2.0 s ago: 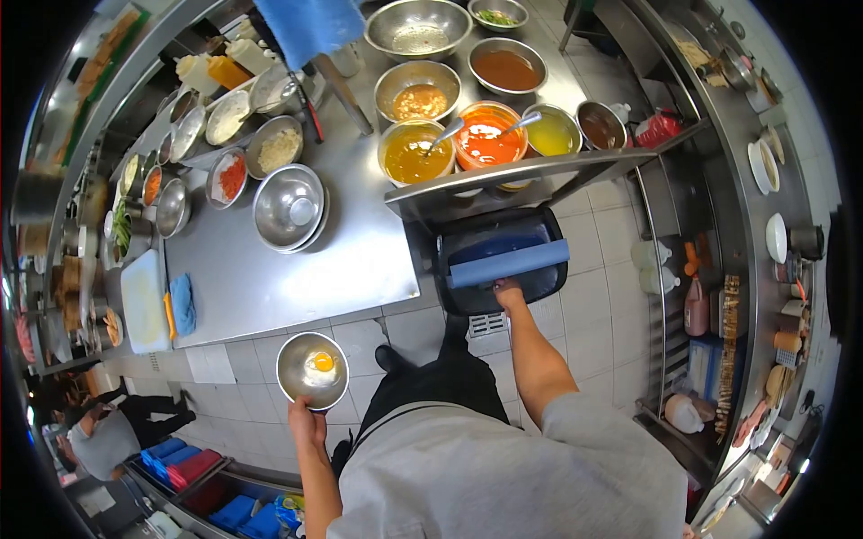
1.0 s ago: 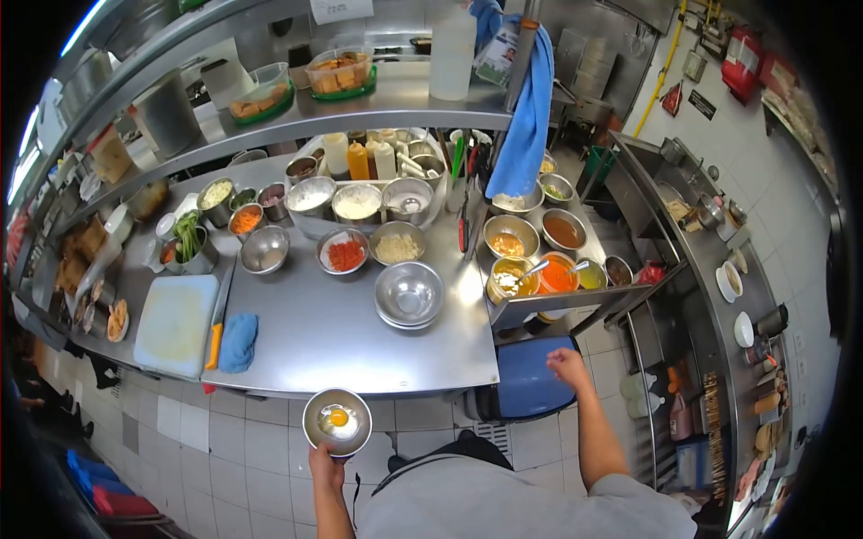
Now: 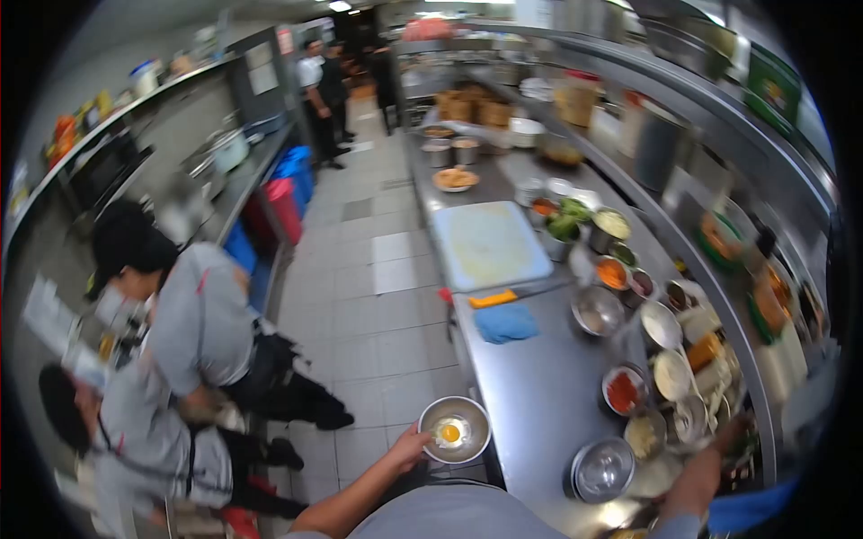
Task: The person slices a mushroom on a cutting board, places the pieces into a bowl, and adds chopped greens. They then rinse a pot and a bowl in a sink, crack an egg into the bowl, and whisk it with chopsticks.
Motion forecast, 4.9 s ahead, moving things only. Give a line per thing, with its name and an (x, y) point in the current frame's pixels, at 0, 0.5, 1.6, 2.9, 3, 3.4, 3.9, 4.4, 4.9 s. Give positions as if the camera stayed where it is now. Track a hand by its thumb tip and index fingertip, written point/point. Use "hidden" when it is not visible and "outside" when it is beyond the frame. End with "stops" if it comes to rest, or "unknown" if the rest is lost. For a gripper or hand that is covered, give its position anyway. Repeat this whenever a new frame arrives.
small stainless steel bowl: (454, 430) (427, 414) (504, 387) (489, 361) stops
left hand: (434, 435)/(434, 415) (406, 422)/(408, 405) (484, 386)/(493, 369) (470, 365)/(467, 342) stops
right hand: (740, 419)/(745, 416) (742, 409)/(746, 407) (520, 397)/(524, 396) (533, 389)/(532, 387) (533, 389)/(531, 386) (540, 384)/(538, 382) (537, 391)/(535, 389) (530, 392)/(528, 389) (529, 394)/(526, 392)

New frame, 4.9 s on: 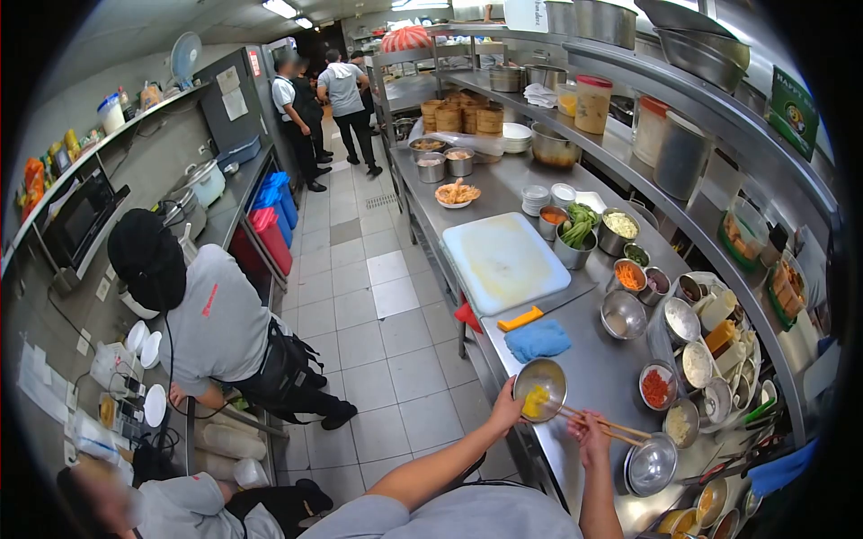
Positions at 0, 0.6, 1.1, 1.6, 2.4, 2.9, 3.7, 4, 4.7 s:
small stainless steel bowl: (539, 391) (538, 390) (540, 390) (540, 390) (581, 404) (584, 494) outside hidden hidden
pair of long wooden chopsticks: (596, 423) (593, 424) (587, 430) (592, 427) (618, 457) outside hidden hidden hidden
left hand: (525, 397)/(518, 374) (523, 399)/(516, 374) (525, 400)/(518, 375) (525, 398)/(518, 373) (567, 413)/(570, 391) (571, 486)/(589, 472) outside unknown
right hand: (585, 413)/(581, 410) (591, 413)/(589, 410) (582, 419)/(579, 416) (589, 414)/(585, 410) (619, 442)/(614, 438) outside unknown

